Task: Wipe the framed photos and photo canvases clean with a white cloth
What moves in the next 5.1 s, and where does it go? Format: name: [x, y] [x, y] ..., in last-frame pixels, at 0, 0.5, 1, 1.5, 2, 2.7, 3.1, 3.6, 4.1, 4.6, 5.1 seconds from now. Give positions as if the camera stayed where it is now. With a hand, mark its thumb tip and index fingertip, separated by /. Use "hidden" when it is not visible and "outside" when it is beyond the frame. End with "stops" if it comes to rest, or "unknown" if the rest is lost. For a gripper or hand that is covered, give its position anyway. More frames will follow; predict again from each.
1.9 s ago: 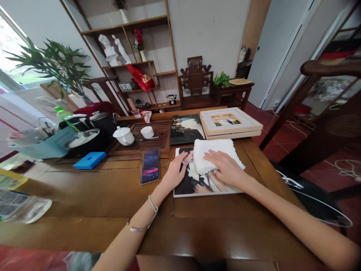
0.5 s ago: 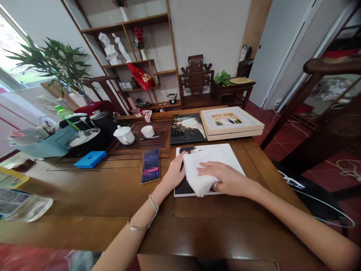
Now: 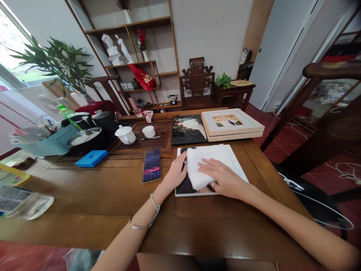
white cloth: [208, 166] [207, 165] [213, 158] [205, 192] [230, 176] [215, 165] [195, 153] [208, 154] [206, 187] [223, 155] [210, 163]
left hand: [186, 163]/[191, 152] [186, 164]/[191, 152] [187, 163]/[190, 153] [188, 163]/[190, 153] [188, 162]/[190, 153] [187, 163]/[191, 157] [189, 164]/[186, 165] [193, 167]/[190, 169] [186, 161]/[190, 159] [189, 163]/[190, 153] [187, 163]/[190, 154]
right hand: [216, 182]/[198, 172] [217, 181]/[198, 172] [216, 173]/[200, 163] [216, 207]/[199, 204] [222, 191]/[214, 183] [211, 171]/[207, 168] [191, 154]/[188, 154] [206, 160]/[201, 159] [218, 198]/[200, 196] [224, 170]/[211, 156] [220, 179]/[201, 162]

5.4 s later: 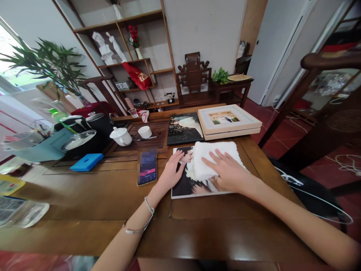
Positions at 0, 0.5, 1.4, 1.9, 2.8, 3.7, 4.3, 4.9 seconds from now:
white cloth: [216, 160] [213, 162] [221, 159] [215, 163] [218, 161] [213, 164] [213, 164] [207, 177]
right hand: [219, 178]/[203, 161] [207, 177]/[196, 158] [211, 173]/[201, 154] [208, 178]/[196, 159] [209, 174]/[199, 156] [208, 181]/[195, 162] [208, 179]/[195, 161] [206, 197]/[187, 176]

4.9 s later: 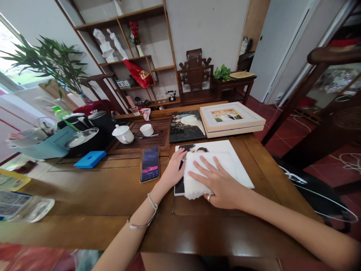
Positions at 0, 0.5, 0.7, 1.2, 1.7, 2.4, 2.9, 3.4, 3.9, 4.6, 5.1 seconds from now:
white cloth: [210, 174] [209, 176] [209, 170] [210, 169] [212, 163] [209, 177] [210, 166] [209, 172] [209, 174] [209, 175] [213, 162]
right hand: [209, 194]/[190, 173] [211, 196]/[189, 175] [209, 189]/[191, 169] [210, 188]/[192, 168] [211, 182]/[195, 163] [208, 198]/[189, 177] [210, 186]/[193, 166] [211, 191]/[192, 172] [213, 193]/[192, 173] [213, 194]/[192, 175] [213, 180]/[197, 163]

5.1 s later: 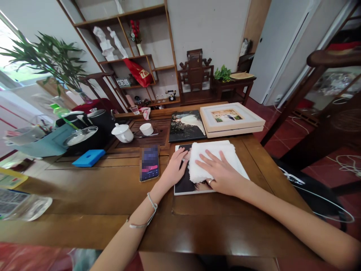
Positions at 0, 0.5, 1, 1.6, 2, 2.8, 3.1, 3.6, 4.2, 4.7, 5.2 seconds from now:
white cloth: [213, 162] [204, 187] [227, 183] [238, 182] [227, 174] [205, 172] [204, 170] [206, 168] [216, 151] [217, 149] [206, 157]
left hand: [187, 160]/[189, 152] [187, 161]/[189, 152] [186, 160]/[189, 152] [187, 160]/[189, 152] [187, 160]/[189, 152] [186, 163]/[189, 152] [185, 162]/[189, 152] [185, 161]/[189, 152] [186, 160]/[188, 150] [186, 160]/[183, 144] [185, 162]/[186, 146]
right hand: [213, 180]/[196, 163] [214, 205]/[190, 189] [221, 202]/[206, 179] [229, 189]/[218, 177] [215, 183]/[210, 171] [216, 188]/[195, 177] [212, 186]/[193, 175] [212, 181]/[196, 170] [212, 165]/[200, 153] [215, 162]/[202, 151] [213, 172]/[195, 162]

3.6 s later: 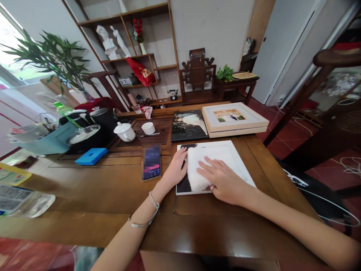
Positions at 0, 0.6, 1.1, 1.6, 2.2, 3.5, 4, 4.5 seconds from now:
white cloth: [209, 168] [218, 151] [219, 149] [208, 157] [215, 157] [221, 151] [206, 163] [211, 165]
left hand: [187, 161]/[191, 151] [188, 160]/[190, 150] [188, 160]/[186, 144] [187, 161]/[188, 146] [188, 160]/[189, 147] [189, 160]/[191, 153] stops
right hand: [215, 182]/[198, 169] [214, 165]/[202, 153] [217, 162]/[204, 151] [216, 172]/[197, 162] [217, 173]/[200, 161] [221, 164]/[207, 151] [218, 178]/[199, 167] [216, 181]/[200, 168]

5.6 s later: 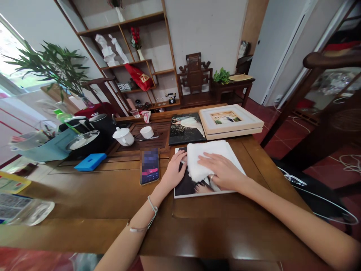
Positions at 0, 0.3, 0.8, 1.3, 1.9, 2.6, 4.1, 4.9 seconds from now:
white cloth: [210, 160] [217, 161] [217, 153] [210, 156] [200, 161] [215, 162] [240, 165] [214, 168]
left hand: [185, 163]/[189, 154] [186, 162]/[189, 155] [186, 162]/[189, 156] [186, 163]/[189, 156] [180, 157]/[183, 148] [184, 162]/[189, 156] [183, 160]/[182, 152] [169, 149]/[176, 149]
right hand: [213, 174]/[198, 164] [216, 176]/[203, 168] [218, 165]/[205, 156] unknown

